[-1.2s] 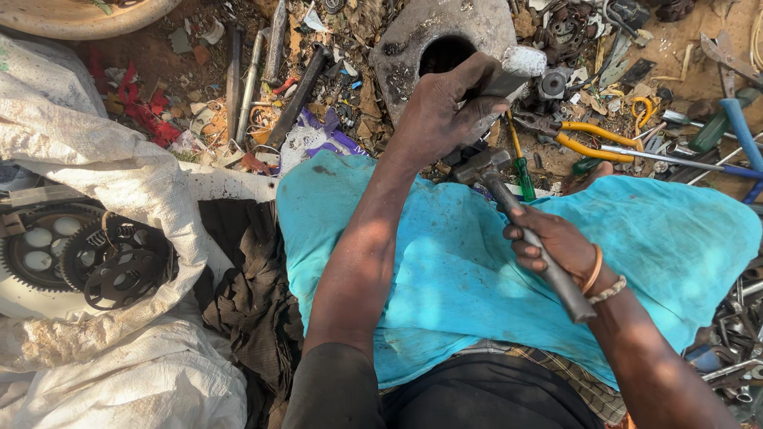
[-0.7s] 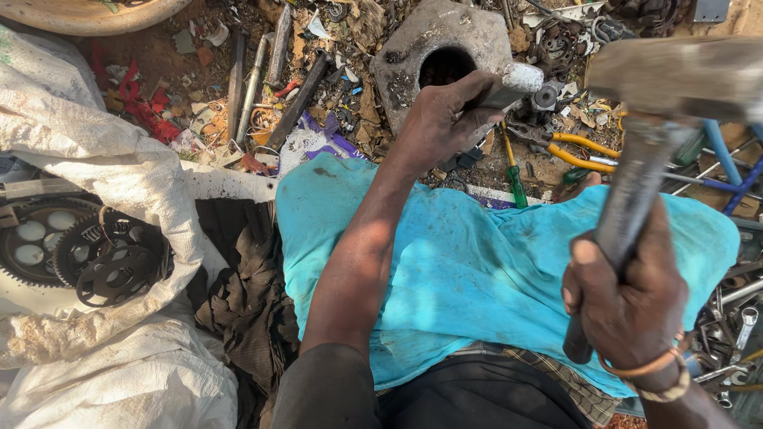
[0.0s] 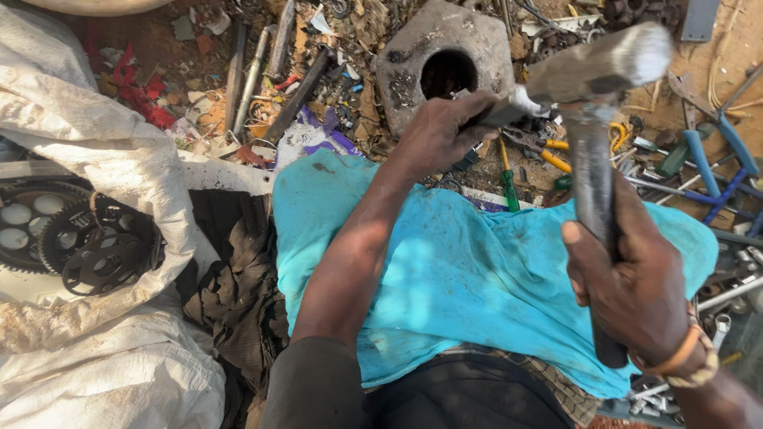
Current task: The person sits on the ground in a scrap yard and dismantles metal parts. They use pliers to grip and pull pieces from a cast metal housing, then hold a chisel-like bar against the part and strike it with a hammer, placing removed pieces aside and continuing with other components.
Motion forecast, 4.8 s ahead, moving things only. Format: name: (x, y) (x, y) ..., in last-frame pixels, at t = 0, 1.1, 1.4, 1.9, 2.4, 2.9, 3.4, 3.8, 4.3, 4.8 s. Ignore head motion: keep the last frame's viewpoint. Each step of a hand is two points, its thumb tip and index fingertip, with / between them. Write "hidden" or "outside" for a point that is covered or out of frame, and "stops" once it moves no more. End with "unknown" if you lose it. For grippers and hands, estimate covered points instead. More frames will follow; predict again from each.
metal-handled hammer: (593, 179) (494, 243) stops
flat steel chisel bar: (498, 113) (334, 19) (334, 5) (353, 7) (406, 31) (342, 68) stops
small notched metal part: hidden hidden hidden hidden (458, 125) (479, 116) (501, 119) (499, 121) (501, 118) (511, 121)
left hand: (495, 135)/(496, 102) (341, 6)/outside outside (378, 12)/outside (422, 52)/(406, 26) (462, 123)/(469, 95) (481, 126)/(489, 103) (482, 130)/(488, 105) (482, 124)/(483, 101) (475, 117)/(467, 103)
right hand: (565, 229)/(591, 166) (451, 82)/(451, 80) (450, 84)/(457, 83) (445, 141)/(462, 111) (467, 130)/(470, 119) (492, 126)/(492, 119) (505, 141)/(520, 119) (503, 135)/(521, 117) (503, 129)/(519, 112) (520, 134)/(533, 113)

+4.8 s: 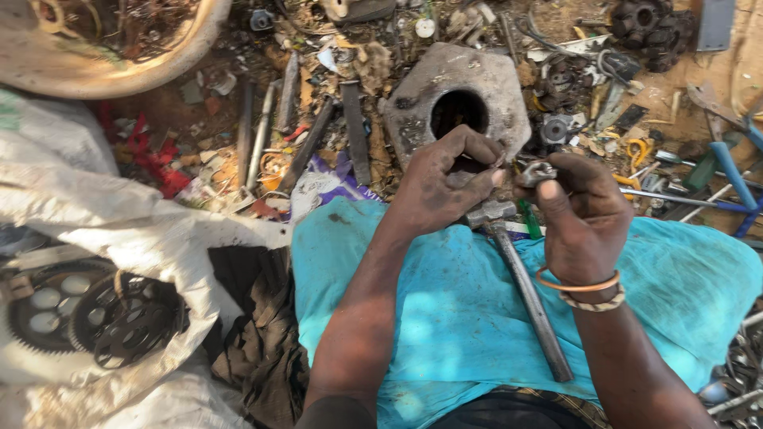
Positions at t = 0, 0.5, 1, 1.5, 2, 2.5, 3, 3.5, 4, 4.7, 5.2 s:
small notched metal part: (536, 174) (530, 235) (535, 240) (531, 196) (475, 124) (458, 120) (477, 128) (489, 132) (489, 127) (505, 139) (517, 149)
yellow-handled pliers: (620, 181) (620, 181) (620, 181) (620, 181) (620, 181) (562, 175) (621, 170) (524, 194) (522, 184) (527, 188) (555, 190)
left hand: (499, 175)/(490, 162) (161, 246)/(133, 226) (386, 165)/(377, 145) (511, 208)/(521, 170) (481, 137)/(476, 116) (469, 136)/(462, 107) (482, 145)/(485, 116) (492, 151)/(492, 125) (496, 144)/(492, 118) (473, 134)/(491, 169) (515, 157)/(507, 133)
right hand: (549, 188)/(560, 164) (542, 241)/(535, 224) (536, 259)/(550, 228) (530, 208)/(553, 187) (572, 160)/(578, 150) (559, 193)/(573, 162) (619, 187)/(621, 162) (519, 214)/(498, 197) (505, 197)/(518, 172) (522, 179)/(532, 166) (540, 194)/(544, 189)

